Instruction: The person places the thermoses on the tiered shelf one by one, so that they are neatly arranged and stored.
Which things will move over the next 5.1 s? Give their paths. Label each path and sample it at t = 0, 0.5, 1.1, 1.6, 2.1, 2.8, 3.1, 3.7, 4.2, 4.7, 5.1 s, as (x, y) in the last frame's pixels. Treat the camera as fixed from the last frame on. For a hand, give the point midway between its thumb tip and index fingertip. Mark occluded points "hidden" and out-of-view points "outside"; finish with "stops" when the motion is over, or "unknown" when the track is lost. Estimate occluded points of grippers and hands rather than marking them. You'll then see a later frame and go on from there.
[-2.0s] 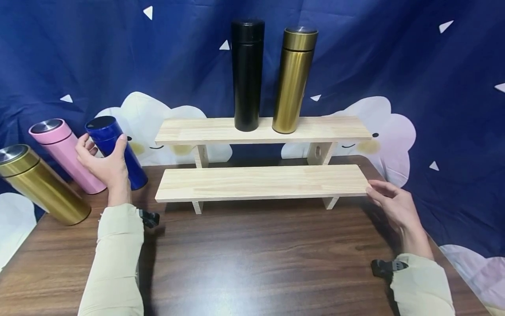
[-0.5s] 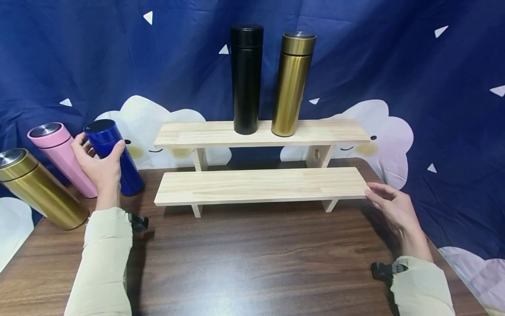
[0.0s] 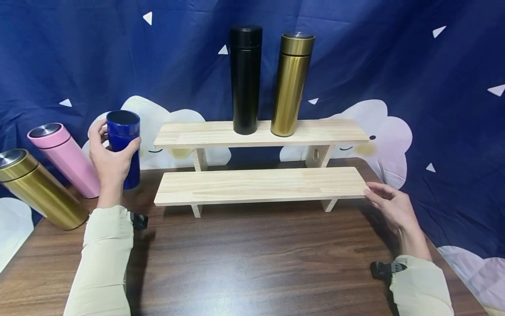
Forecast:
blue thermos: (125, 149) (133, 145) (138, 140) (144, 132) (149, 126) (157, 115) (160, 109) (170, 97) (181, 93) (187, 87) (187, 87)
left hand: (129, 128) (141, 125) (151, 121) (164, 116) (171, 112) (180, 100) (183, 92) (195, 81) (203, 76) (199, 64) (197, 59)

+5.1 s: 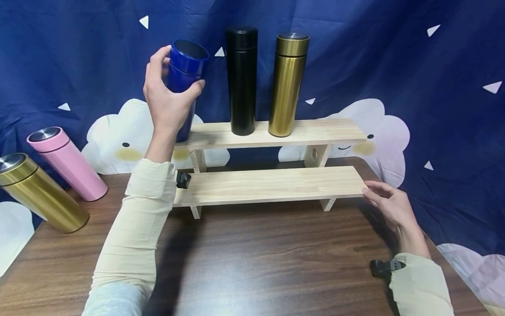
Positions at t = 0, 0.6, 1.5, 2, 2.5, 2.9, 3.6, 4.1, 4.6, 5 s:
blue thermos: (184, 89) (186, 89) (200, 88) stops
left hand: (193, 62) (188, 56) (200, 53) (203, 53) (203, 53) (201, 53) (192, 72) (166, 90) (139, 104) (112, 121)

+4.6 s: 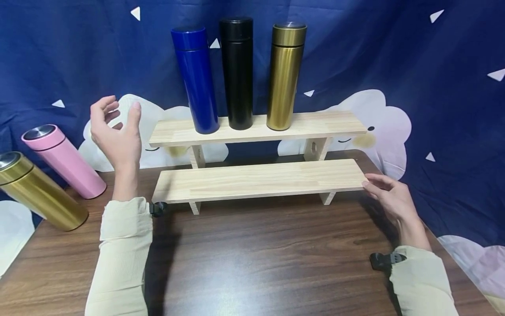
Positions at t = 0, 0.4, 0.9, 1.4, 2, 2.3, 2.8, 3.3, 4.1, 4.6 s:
gold thermos: (42, 192) (42, 192) (42, 192) (42, 192) (42, 192) (42, 192) (35, 191) (36, 190) (40, 186) (50, 183)
left hand: (133, 100) (106, 118) (72, 143) (41, 169) (23, 182) (23, 179) (24, 177) (22, 176) (33, 168) (50, 162)

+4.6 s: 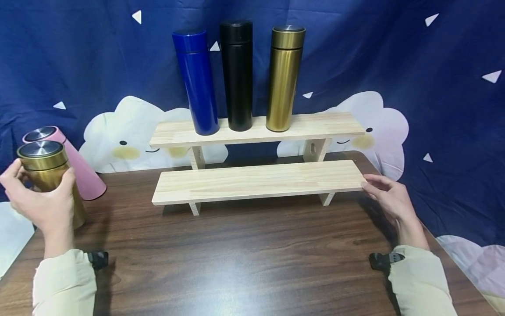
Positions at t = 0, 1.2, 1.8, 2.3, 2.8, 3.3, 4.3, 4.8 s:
gold thermos: (54, 183) (96, 174) (111, 173) (120, 171) (132, 169) (145, 168) (178, 161) (191, 159)
left hand: (52, 163) (109, 155) (128, 154) (137, 154) (151, 154) (168, 154) (204, 149) (218, 149)

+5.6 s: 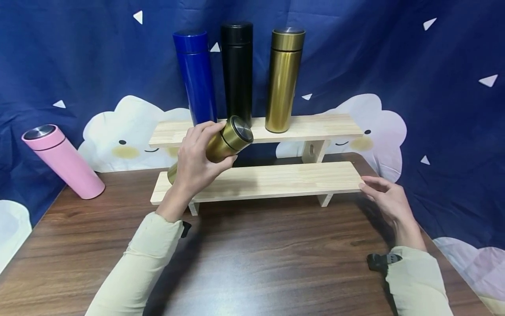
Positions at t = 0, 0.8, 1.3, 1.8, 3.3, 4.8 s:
gold thermos: (210, 151) (232, 142) (243, 143) (255, 143) (265, 140) (265, 140)
left hand: (236, 140) (248, 127) (255, 125) (263, 121) (269, 119) (225, 139)

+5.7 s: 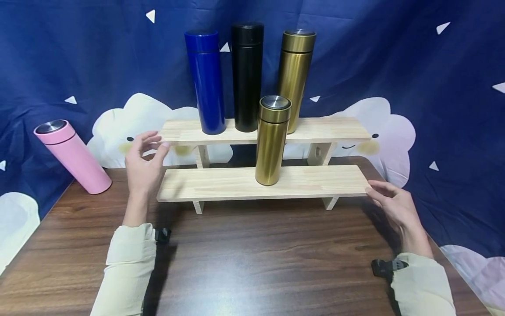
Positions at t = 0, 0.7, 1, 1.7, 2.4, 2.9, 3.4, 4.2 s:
left hand: (167, 138) (122, 140) (93, 143) (68, 139) (63, 136) (68, 136) stops

